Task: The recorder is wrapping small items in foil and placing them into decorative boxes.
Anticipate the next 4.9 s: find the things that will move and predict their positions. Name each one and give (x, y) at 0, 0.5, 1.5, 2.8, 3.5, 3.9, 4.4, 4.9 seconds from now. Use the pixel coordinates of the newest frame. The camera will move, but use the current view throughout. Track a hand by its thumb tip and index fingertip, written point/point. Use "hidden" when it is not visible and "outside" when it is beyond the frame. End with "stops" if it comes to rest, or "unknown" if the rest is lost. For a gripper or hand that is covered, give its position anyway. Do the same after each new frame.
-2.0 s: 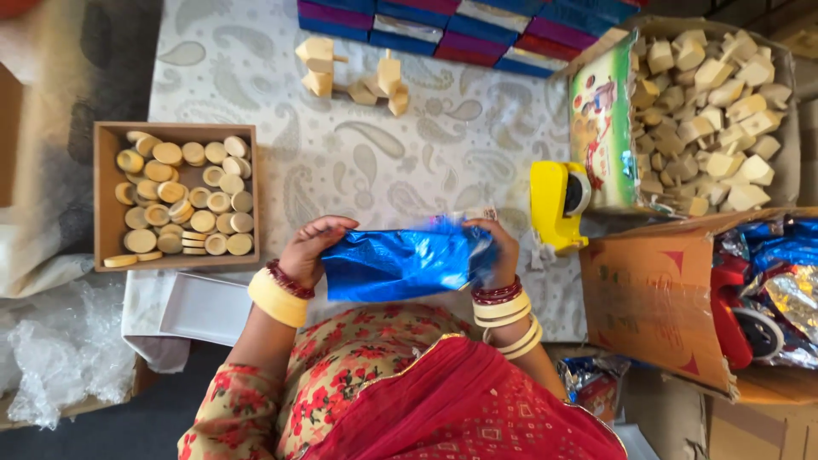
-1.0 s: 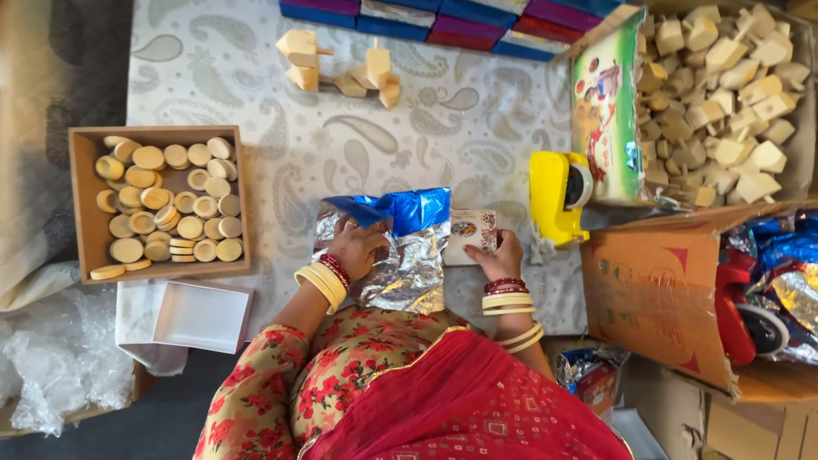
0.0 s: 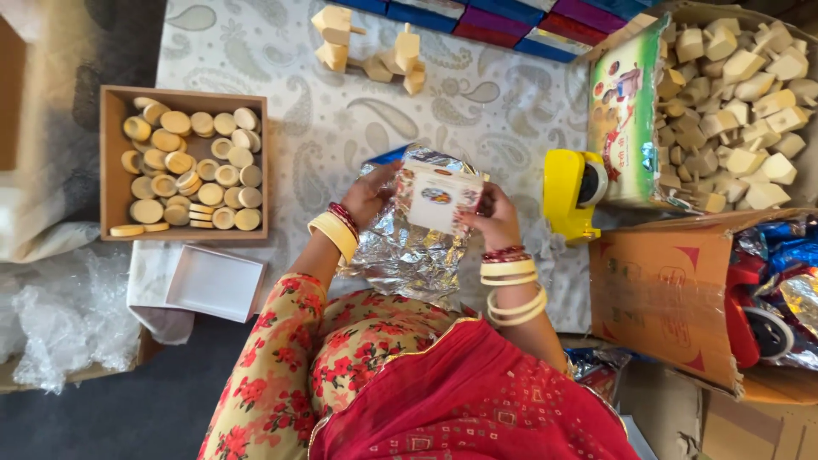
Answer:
blue and silver foil sheet: (409, 236) (409, 236) (404, 209) (408, 212) (404, 211) (403, 211) (397, 208) (393, 207)
small printed cardboard box: (438, 198) (409, 217) (416, 196) hidden hidden hidden hidden hidden
left hand: (391, 196)/(402, 167) (346, 188)/(360, 159) (393, 217)/(386, 205) (398, 181)/(397, 173) (390, 197)/(395, 201) (391, 195)/(396, 199) (358, 201)/(365, 195) (360, 205)/(342, 192)
right hand: (464, 216)/(474, 190) (436, 230)/(436, 226) (435, 225)/(431, 204) (403, 263)/(386, 229) (425, 219)/(417, 197) (426, 218)/(420, 213) stops

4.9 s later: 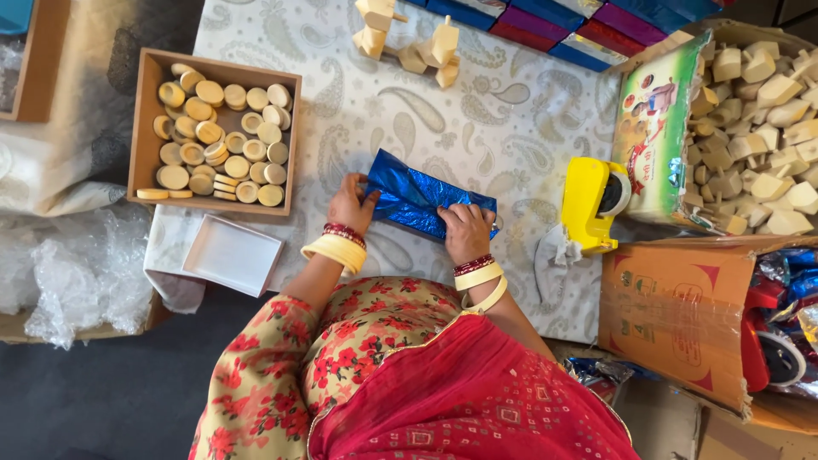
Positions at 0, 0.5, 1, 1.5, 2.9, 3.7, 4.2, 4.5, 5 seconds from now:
left hand: (381, 194)/(364, 180) (396, 180)/(396, 160) (403, 220)/(410, 209) (408, 233)/(420, 209) (423, 239)/(431, 203) (428, 229)/(434, 201) (428, 227)/(435, 200) (431, 228)/(437, 199) (437, 228)/(435, 190)
right hand: (448, 218)/(439, 212) (452, 220)/(441, 213) (451, 223)/(438, 212) (485, 225)/(509, 207) (449, 231)/(443, 211) (599, 226)/(600, 229) (603, 244)/(611, 239) (587, 257)/(600, 259) (505, 225)/(524, 220)

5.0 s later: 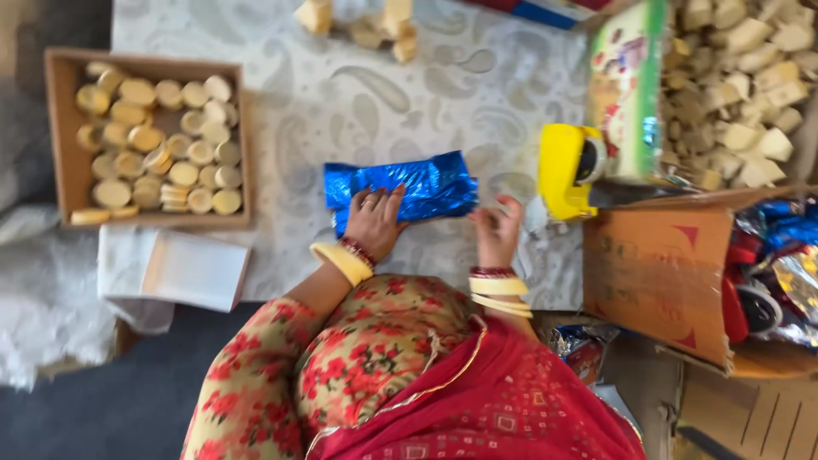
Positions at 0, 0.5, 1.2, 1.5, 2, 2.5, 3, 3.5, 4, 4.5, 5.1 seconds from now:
blue and silver foil sheet: (401, 190) (398, 191) (396, 195) (403, 195) (409, 190) (414, 211) (408, 218) (415, 218) (402, 222) (403, 230) (394, 221)
left hand: (407, 225)/(401, 186) (405, 220)/(404, 191) (401, 214)/(397, 183) (381, 194)/(366, 163) (395, 231)/(364, 179) (396, 212)/(387, 178) (404, 212)/(397, 197) (410, 215)/(402, 200) (395, 219)/(396, 196) (415, 207)/(425, 200) (376, 190)/(389, 182)
right hand: (478, 213)/(497, 205) (408, 194)/(433, 161) (455, 239)/(474, 224) (430, 222)/(421, 226) (412, 196)/(426, 192) (425, 224)/(443, 189) (414, 216)/(428, 193) (527, 201)/(509, 180) (408, 226)/(412, 188) (409, 224)/(409, 211) (406, 222)/(404, 203)

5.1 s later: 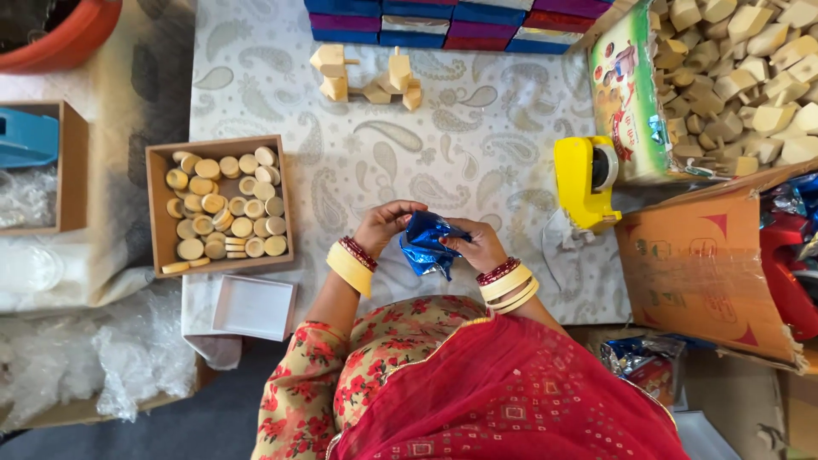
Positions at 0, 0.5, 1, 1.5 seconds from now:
left hand: (411, 216)/(422, 207) (417, 230)/(426, 206) (436, 241)/(444, 216) (432, 238)/(440, 221)
right hand: (441, 242)/(438, 226) (445, 242)/(440, 224) (457, 236)/(456, 216) (443, 257)/(451, 213)

